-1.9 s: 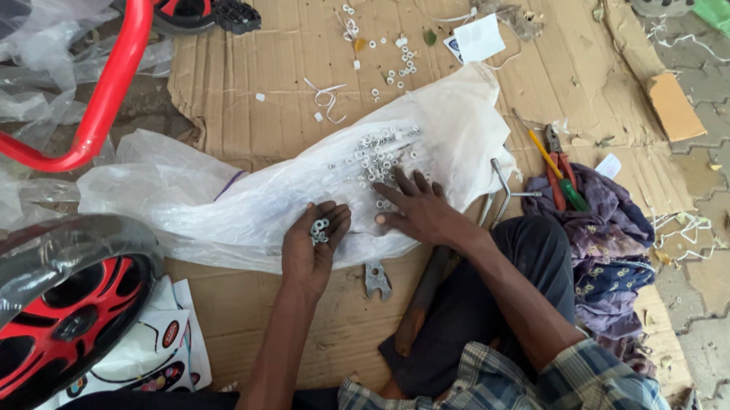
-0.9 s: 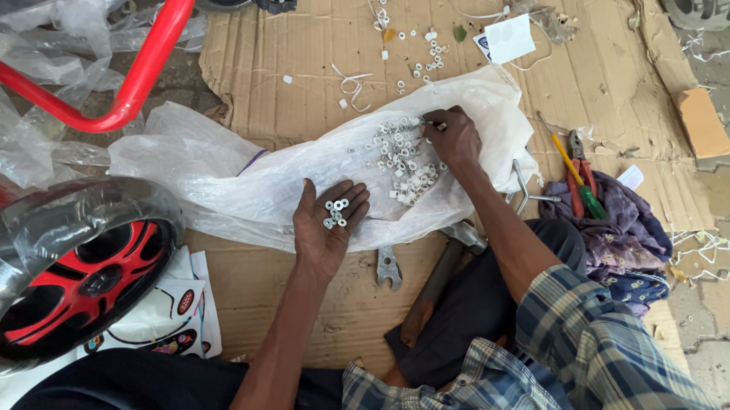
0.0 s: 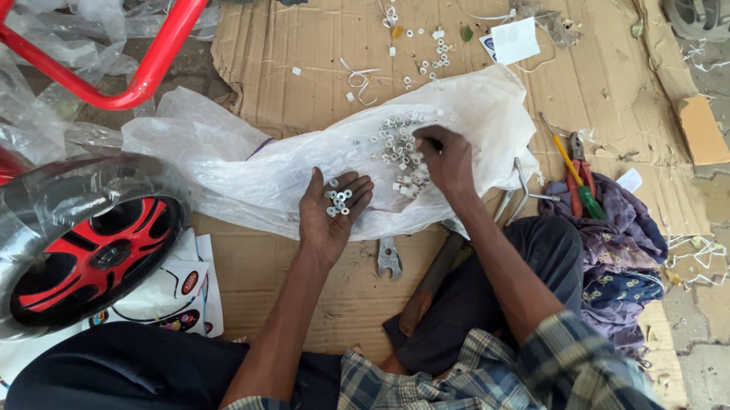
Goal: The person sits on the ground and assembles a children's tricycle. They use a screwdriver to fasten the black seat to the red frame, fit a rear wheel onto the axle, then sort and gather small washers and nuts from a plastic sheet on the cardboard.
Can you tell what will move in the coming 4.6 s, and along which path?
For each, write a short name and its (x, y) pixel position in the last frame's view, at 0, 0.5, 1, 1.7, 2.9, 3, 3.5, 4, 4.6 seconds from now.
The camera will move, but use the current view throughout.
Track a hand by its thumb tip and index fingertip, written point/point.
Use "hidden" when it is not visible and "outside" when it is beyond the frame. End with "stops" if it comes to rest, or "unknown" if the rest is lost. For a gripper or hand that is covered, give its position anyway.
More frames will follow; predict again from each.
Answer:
left hand: (311, 171)/(355, 177) (324, 176)/(355, 180) (324, 176)/(355, 181) (327, 177)/(356, 181) (329, 174)/(357, 180) stops
right hand: (413, 136)/(411, 130) (411, 129)/(418, 110) (410, 119)/(407, 115) (407, 137)/(400, 125) (400, 132)/(404, 127) (397, 137)/(398, 132) (399, 124)/(402, 118) (417, 112)/(420, 111) (382, 123)/(376, 119)

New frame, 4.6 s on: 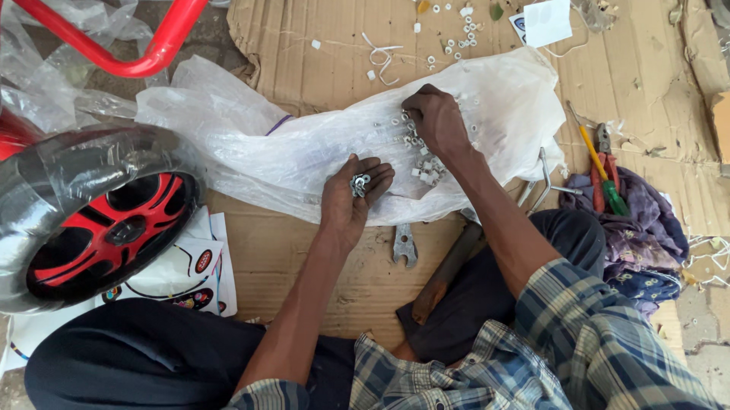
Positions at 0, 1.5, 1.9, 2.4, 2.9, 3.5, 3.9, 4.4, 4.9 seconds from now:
left hand: (350, 155)/(377, 163) (327, 161)/(359, 160) (328, 161)/(359, 163) (335, 160)/(370, 168) stops
right hand: (404, 104)/(398, 98) (352, 159)/(345, 149) (364, 164)/(363, 149) (450, 133)/(445, 122) (457, 134)/(447, 129) (456, 136)/(450, 127) (444, 140)/(439, 133) (447, 146)/(441, 134) (442, 158)/(428, 145)

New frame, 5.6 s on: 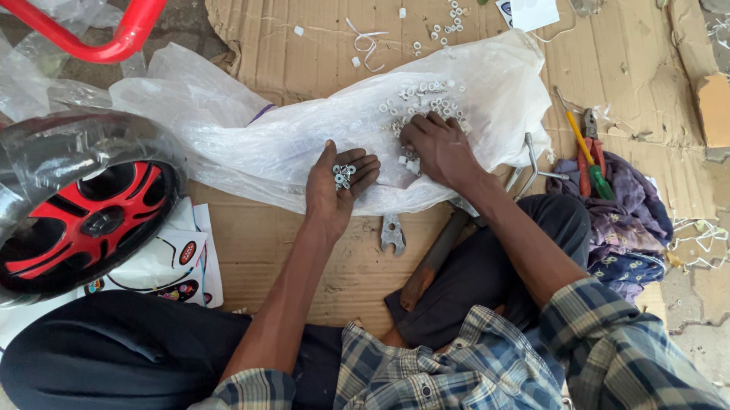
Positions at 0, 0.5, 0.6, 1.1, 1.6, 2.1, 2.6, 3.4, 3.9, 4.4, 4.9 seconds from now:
right hand: (424, 148)/(411, 139) (429, 129)/(425, 120) (437, 140)/(430, 132) (459, 134)/(455, 125) (467, 141)/(459, 124) (452, 141)/(449, 135) (451, 146)/(449, 136) (404, 141)/(403, 128) (424, 128)/(417, 121) (423, 134)/(420, 129) (422, 119)/(422, 110)

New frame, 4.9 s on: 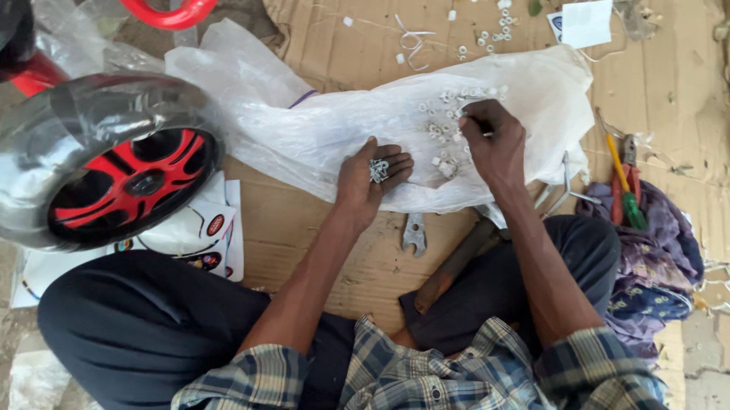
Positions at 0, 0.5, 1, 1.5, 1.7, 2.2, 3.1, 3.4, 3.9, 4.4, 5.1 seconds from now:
handful of small metal washers and screws: (379, 171) (376, 172) (375, 172) (372, 174) (372, 175) (375, 173) (375, 173) (352, 169) (336, 164) (354, 170) (356, 170)
left hand: (371, 138)/(396, 151) (368, 138)/(396, 150) (368, 138)/(395, 151) (366, 141)/(392, 153) (365, 142)/(391, 154) (368, 142)/(394, 153) (367, 141)/(393, 153) (333, 140)/(361, 149) (315, 135)/(342, 143) (343, 140)/(371, 148) (339, 139)/(374, 150)
right hand: (460, 124)/(461, 115) (446, 121)/(443, 111) (459, 123)/(462, 119) (446, 153)/(441, 145) (447, 154)/(442, 143) (438, 119)/(436, 109) (448, 136)/(450, 125) (439, 124)/(441, 117) (370, 139)/(368, 127) (448, 139)/(468, 117) (483, 143)/(486, 136)

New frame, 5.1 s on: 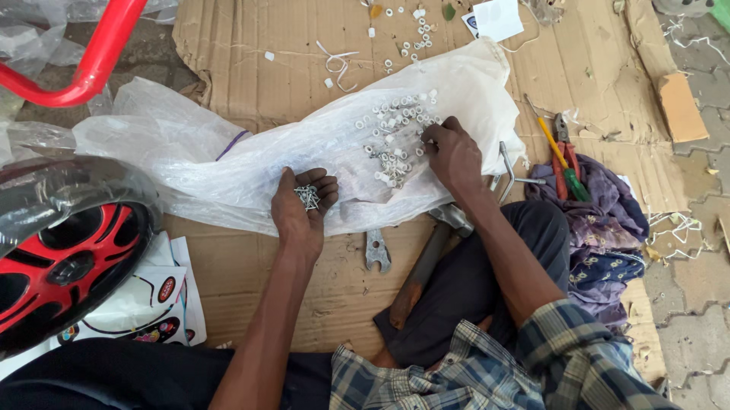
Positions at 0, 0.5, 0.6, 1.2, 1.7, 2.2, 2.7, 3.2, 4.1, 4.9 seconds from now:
left hand: (283, 171)/(321, 174) (288, 169)/(323, 173) (288, 168)/(323, 174) (288, 169)/(324, 173) (292, 166)/(324, 173) (296, 165)/(327, 169) stops
right hand: (425, 147)/(427, 139) (441, 121)/(438, 112) (435, 123)/(427, 114) (428, 131)/(418, 121) (427, 126)/(433, 126) (367, 150)/(364, 142) (378, 133)/(382, 128) (416, 101)/(414, 93) (418, 102)/(420, 100) (430, 110)/(435, 103)

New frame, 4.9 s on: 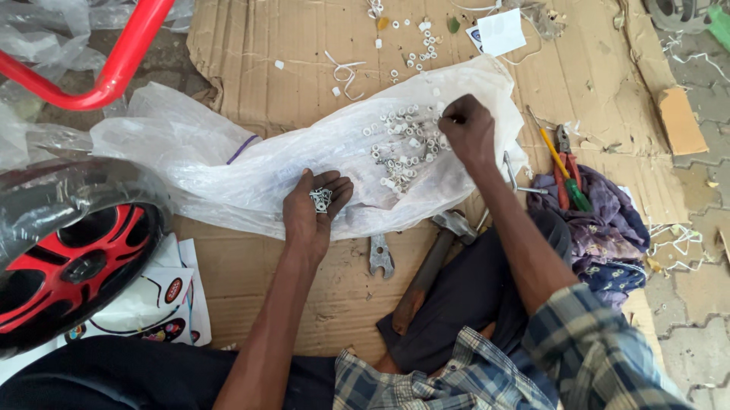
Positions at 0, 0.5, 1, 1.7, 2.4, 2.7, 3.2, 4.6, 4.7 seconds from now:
right hand: (434, 119)/(439, 113) (416, 125)/(411, 116) (443, 127)/(441, 119) (445, 150)/(438, 144) (435, 146)/(433, 140) (429, 142)/(429, 135) (437, 149)/(431, 139) (412, 159)/(413, 150) (417, 157)/(419, 148)

